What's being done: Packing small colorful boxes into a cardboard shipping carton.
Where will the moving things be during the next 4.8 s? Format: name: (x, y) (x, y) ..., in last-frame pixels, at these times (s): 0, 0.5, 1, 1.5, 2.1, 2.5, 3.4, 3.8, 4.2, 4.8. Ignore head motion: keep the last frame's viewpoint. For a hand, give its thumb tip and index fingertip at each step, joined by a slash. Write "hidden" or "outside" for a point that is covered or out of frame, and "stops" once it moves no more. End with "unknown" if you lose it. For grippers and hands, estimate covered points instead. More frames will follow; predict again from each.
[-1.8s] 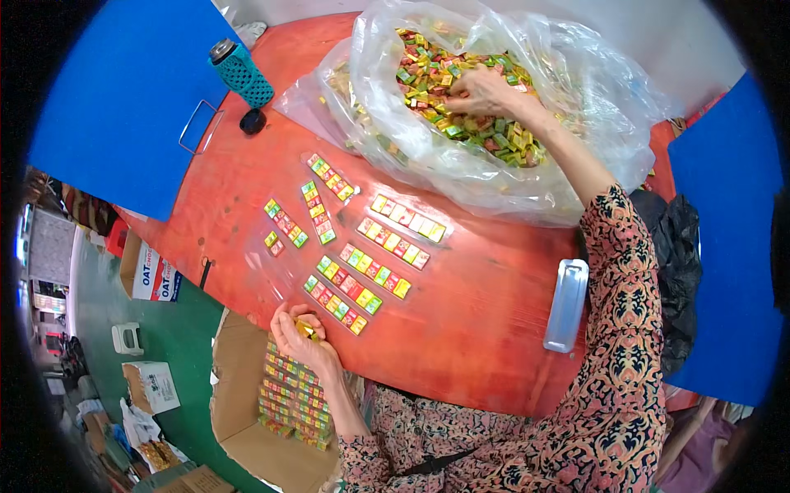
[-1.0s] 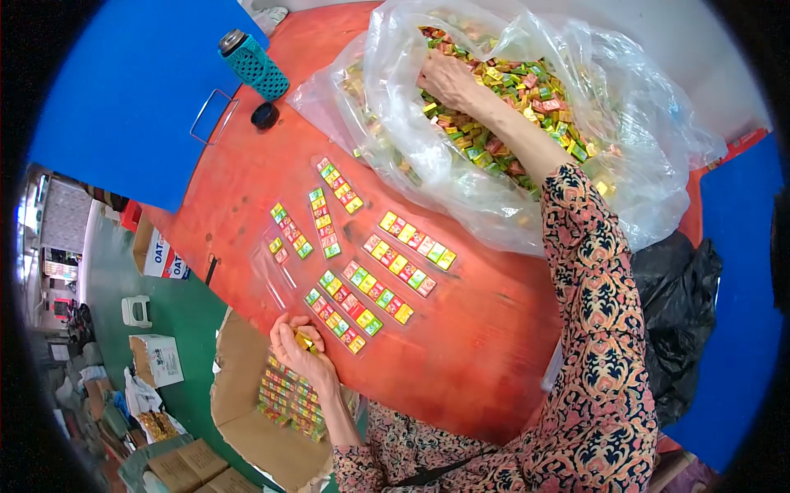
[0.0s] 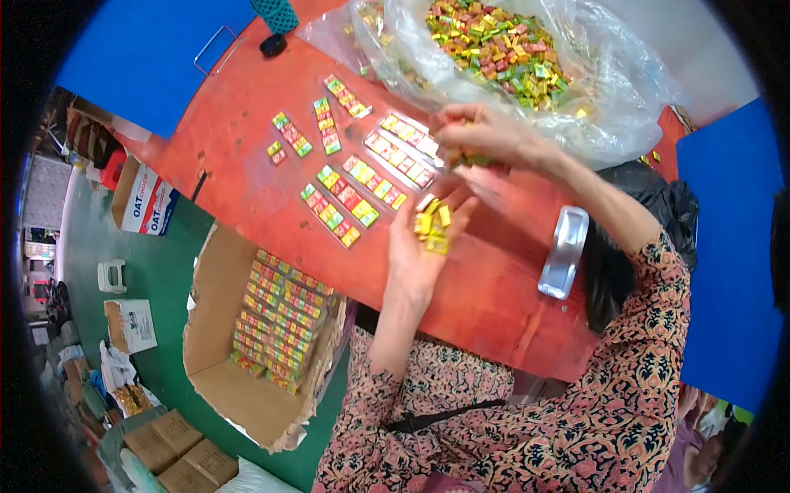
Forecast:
handful of small yellow and red boxes: (432, 226) (448, 219) (460, 215) (453, 219) (445, 241) (417, 257) (413, 258) (417, 258) (421, 258) (426, 258)
small red box: hidden hidden hidden (441, 175) (338, 161) (294, 158) (286, 162) stops
left hand: (409, 193)/(436, 179) (419, 181)/(447, 170) (440, 183)/(467, 174) (427, 189)/(446, 174) (416, 216)/(439, 204) (390, 234)/(412, 224) (389, 234)/(412, 224) (391, 233)/(421, 222) unknown
right hand: (439, 137)/(436, 141) (445, 218)/(432, 189) (466, 179)/(452, 174) (438, 179)/(440, 171) (316, 159)/(322, 144) (296, 163)/(300, 150) (301, 159)/(298, 156) (357, 155)/(361, 150) (447, 213)/(439, 203) (299, 157)/(296, 149)

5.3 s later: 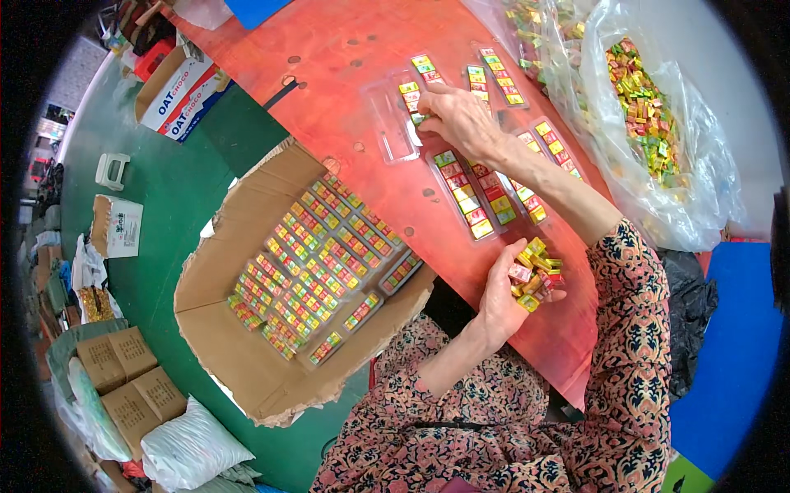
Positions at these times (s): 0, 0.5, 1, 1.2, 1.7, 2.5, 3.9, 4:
small yellow box: hidden hidden hidden hidden (549, 263) (487, 123) hidden hidden
right hand: (426, 122)/(433, 113) (442, 130)/(441, 123) (533, 247)/(530, 240) (535, 243)/(536, 241) (560, 270)/(558, 257) (493, 124)/(482, 113) (518, 207)/(519, 200) (507, 172)/(511, 167)

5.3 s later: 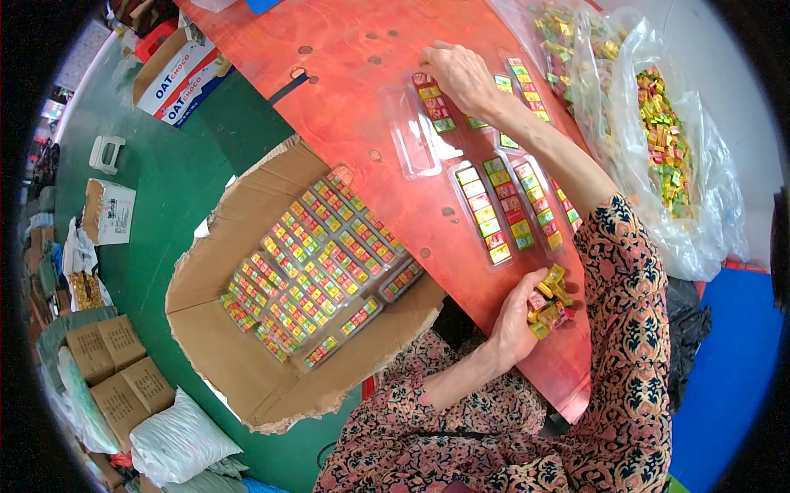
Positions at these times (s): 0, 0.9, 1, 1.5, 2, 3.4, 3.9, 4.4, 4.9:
small yellow box: hidden hidden hidden hidden hidden hidden (486, 120) (435, 106) (439, 129)
right hand: (427, 67)/(429, 63) (449, 97)/(457, 106) (473, 115)/(479, 131) (576, 307)/(583, 295) (591, 245)/(591, 243) (446, 96)/(440, 86) (481, 83)/(457, 97) (440, 97)/(422, 91) (447, 124)/(447, 117)

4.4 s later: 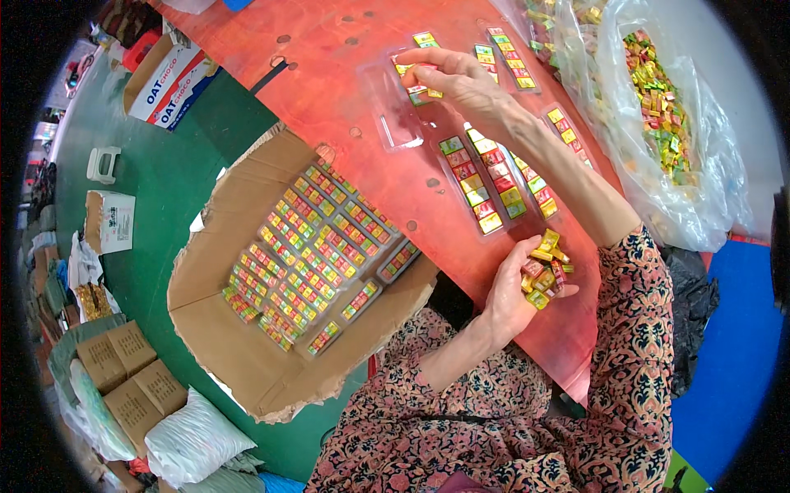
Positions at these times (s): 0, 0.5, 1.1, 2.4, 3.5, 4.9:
handful of small yellow and red boxes: (544, 267) (545, 268) (545, 268) (542, 270) (533, 262) (532, 257)
small yellow box: (411, 79) (419, 102) (438, 103) (424, 104) stops
left hand: (531, 238)/(555, 238) (532, 238)/(553, 240) (531, 239)/(555, 237) (529, 238)/(556, 239) (507, 223)/(544, 220) (513, 226)/(547, 222)
right hand: (415, 70)/(398, 66) (427, 97)/(427, 91) (440, 104)/(443, 96) (447, 108)/(452, 103) (557, 306)/(556, 292) (579, 270)/(589, 270)

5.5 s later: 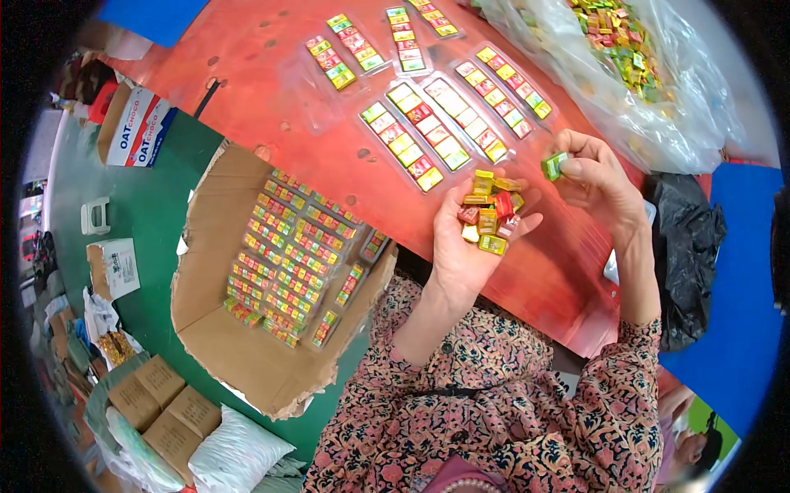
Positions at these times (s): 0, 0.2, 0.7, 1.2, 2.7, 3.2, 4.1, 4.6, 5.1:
handful of small yellow and red boxes: (490, 211) (493, 211) (491, 213) (490, 212) (500, 214) (501, 214) (497, 211) (494, 210) (482, 233)
small red box: (507, 227) (512, 227) (510, 229) (512, 226) (346, 92) stops
small green box: (554, 166) (566, 163) (556, 198) (545, 230) hidden hidden hidden hidden (291, 139)
left hand: (463, 178)/(500, 171) (464, 180)/(502, 171) (466, 182)/(502, 170) (466, 183)/(498, 173) (478, 186)/(507, 173) (479, 187)/(511, 177) (475, 191)/(506, 179) (471, 186)/(503, 175) (457, 202)/(490, 194)
right hand: (562, 165)/(561, 161) (574, 158)/(556, 153) (543, 167)/(540, 174) (515, 243)/(523, 217) (361, 84)/(370, 79) (368, 75)/(372, 71) (311, 223)/(306, 216) (289, 342)/(273, 321) (276, 142)/(268, 148)

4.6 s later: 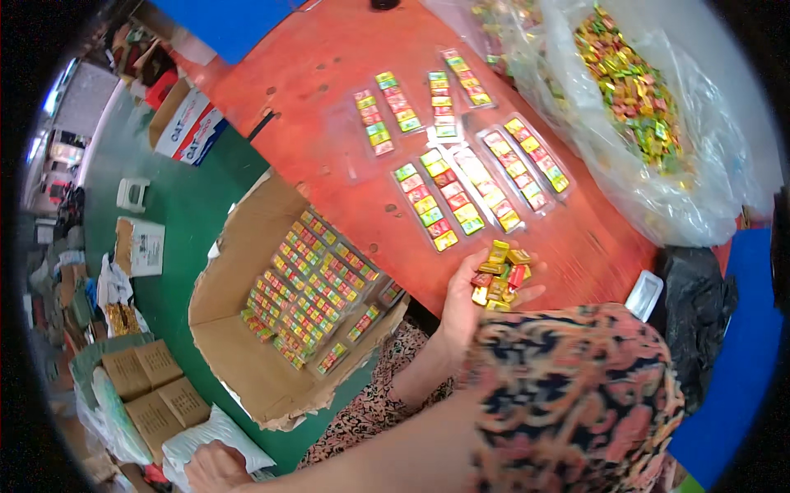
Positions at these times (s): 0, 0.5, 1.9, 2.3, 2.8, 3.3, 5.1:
handful of small yellow and red boxes: (500, 276) (484, 296) (388, 226) stops
small green box: hidden (326, 188) (346, 134) stops
small yellow box: hidden hidden (385, 192) (368, 200) (358, 142) (355, 141) (348, 143)
left hand: (482, 251)/(512, 245) (466, 265)/(497, 261) (364, 204)/(393, 188) stops
right hand: (293, 357)/(283, 337) (314, 188)/(306, 190) (348, 122)/(355, 117) (367, 188)/(371, 186) (359, 129)/(364, 124) (366, 140)/(370, 134) (367, 145)/(365, 137)

